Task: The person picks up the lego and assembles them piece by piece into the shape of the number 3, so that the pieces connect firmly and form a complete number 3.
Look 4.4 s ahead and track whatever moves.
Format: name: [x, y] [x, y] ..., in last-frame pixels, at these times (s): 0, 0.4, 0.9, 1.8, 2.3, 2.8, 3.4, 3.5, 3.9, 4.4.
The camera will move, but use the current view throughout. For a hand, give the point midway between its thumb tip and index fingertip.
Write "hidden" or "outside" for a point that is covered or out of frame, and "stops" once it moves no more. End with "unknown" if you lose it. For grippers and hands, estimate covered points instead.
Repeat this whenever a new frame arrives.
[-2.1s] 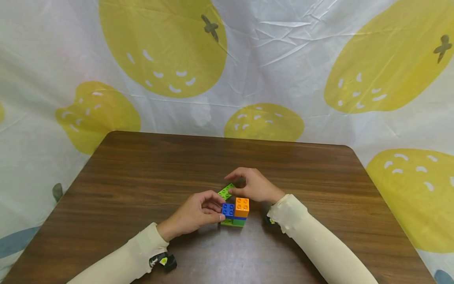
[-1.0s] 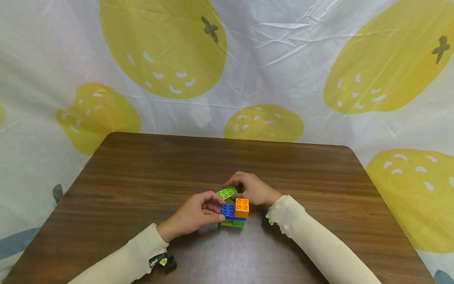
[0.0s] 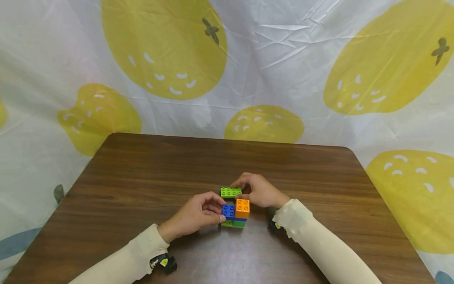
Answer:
lime green flat lego plate: [231, 192] [232, 191] [233, 186] [237, 185] [237, 186] [237, 185] [236, 190] [236, 190] [236, 195] [237, 200]
right hand: [236, 189] [236, 189] [237, 186] [241, 185] [241, 185] [241, 185] [241, 188] [241, 189] [240, 194] [242, 199]

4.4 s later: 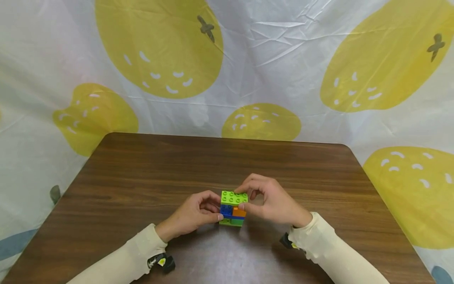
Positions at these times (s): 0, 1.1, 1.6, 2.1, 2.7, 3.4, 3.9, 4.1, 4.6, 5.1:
right hand: [239, 197] [238, 200] [238, 201] [238, 201] [238, 201] [240, 200] [243, 202] [244, 202] stops

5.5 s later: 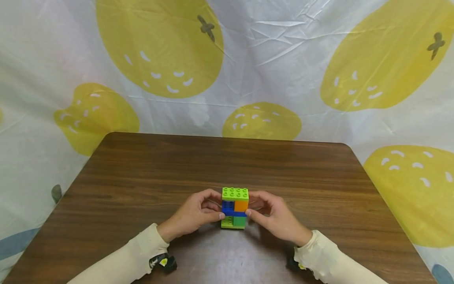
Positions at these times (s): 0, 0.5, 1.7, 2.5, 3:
lime green flat lego plate: [235, 194] [236, 188] [235, 184] [235, 183] hidden
multicolored lego assembly: [235, 214] [236, 210] [236, 207] [236, 204] hidden
left hand: [227, 204] [228, 200] [227, 194] [227, 193] unknown

